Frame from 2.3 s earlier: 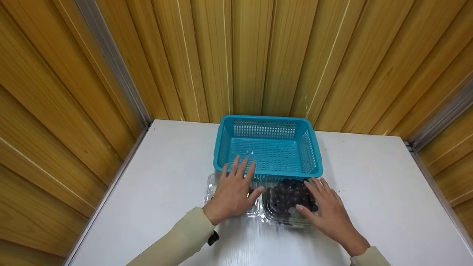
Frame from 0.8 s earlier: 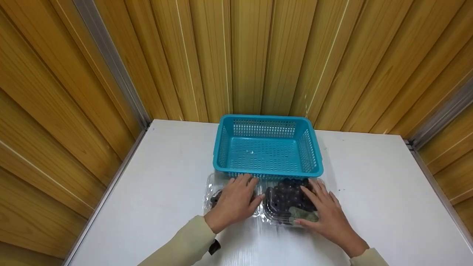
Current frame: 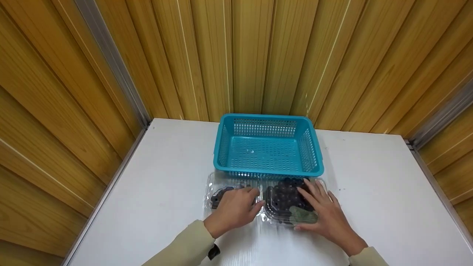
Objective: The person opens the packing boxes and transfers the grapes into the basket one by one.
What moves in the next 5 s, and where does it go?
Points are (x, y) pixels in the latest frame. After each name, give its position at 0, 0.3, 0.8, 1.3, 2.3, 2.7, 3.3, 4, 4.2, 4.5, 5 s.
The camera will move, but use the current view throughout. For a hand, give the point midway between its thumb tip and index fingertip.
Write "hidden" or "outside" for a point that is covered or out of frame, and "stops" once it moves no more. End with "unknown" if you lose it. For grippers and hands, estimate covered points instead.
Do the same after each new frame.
left hand: (264, 203) (262, 209) (262, 212) (263, 216) (265, 224) (266, 227) (266, 227) (269, 230) stops

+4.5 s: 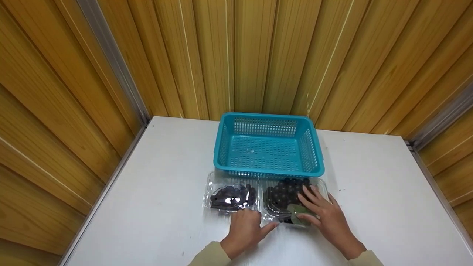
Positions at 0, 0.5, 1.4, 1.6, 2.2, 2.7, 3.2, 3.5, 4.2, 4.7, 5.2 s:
right hand: (302, 208) (303, 207) (302, 207) (302, 208) (307, 208) (313, 206) (314, 212) (317, 212) (323, 213) (326, 212) (328, 212)

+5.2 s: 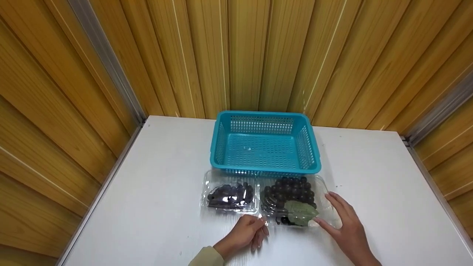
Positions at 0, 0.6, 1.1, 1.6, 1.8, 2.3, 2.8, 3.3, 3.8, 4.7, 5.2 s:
bunch of dark grapes with green leaves: (289, 200) (289, 200) (289, 200) (289, 200) (289, 200) (289, 200) (289, 200) (289, 200) (291, 202) (293, 211) (293, 210)
left hand: (271, 230) (270, 232) (271, 234) (271, 233) (271, 233) (268, 235) (272, 230) (281, 227) (281, 229) (277, 243) (282, 244)
right hand: (325, 209) (327, 205) (329, 200) (334, 193) (336, 190) (337, 185) (338, 181) (338, 179) (337, 183) (343, 185) (339, 182)

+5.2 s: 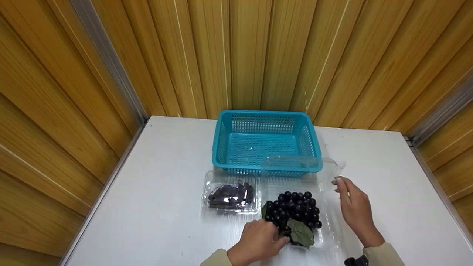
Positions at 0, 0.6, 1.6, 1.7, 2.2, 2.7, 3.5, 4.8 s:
bunch of dark grapes with green leaves: (293, 216) (293, 216) (294, 216) (294, 216) (295, 217) (299, 217) (302, 216) (301, 213)
left hand: (283, 245) (286, 244) (282, 239) (283, 238) (287, 233) (292, 223) (296, 214) (300, 201)
right hand: (340, 183) (340, 193) (333, 210) stops

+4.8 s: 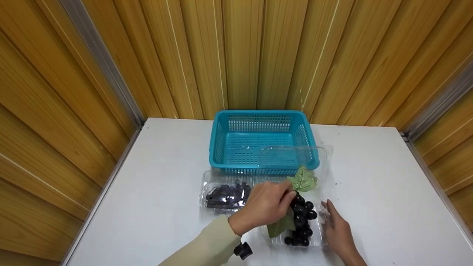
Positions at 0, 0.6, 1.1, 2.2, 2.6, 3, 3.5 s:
bunch of dark grapes with green leaves: (298, 211) (297, 207) (298, 203) (299, 185) (298, 183) (300, 178) (302, 174)
left hand: (296, 198) (298, 195) (299, 189) (300, 169) (302, 164) (305, 159) (307, 148)

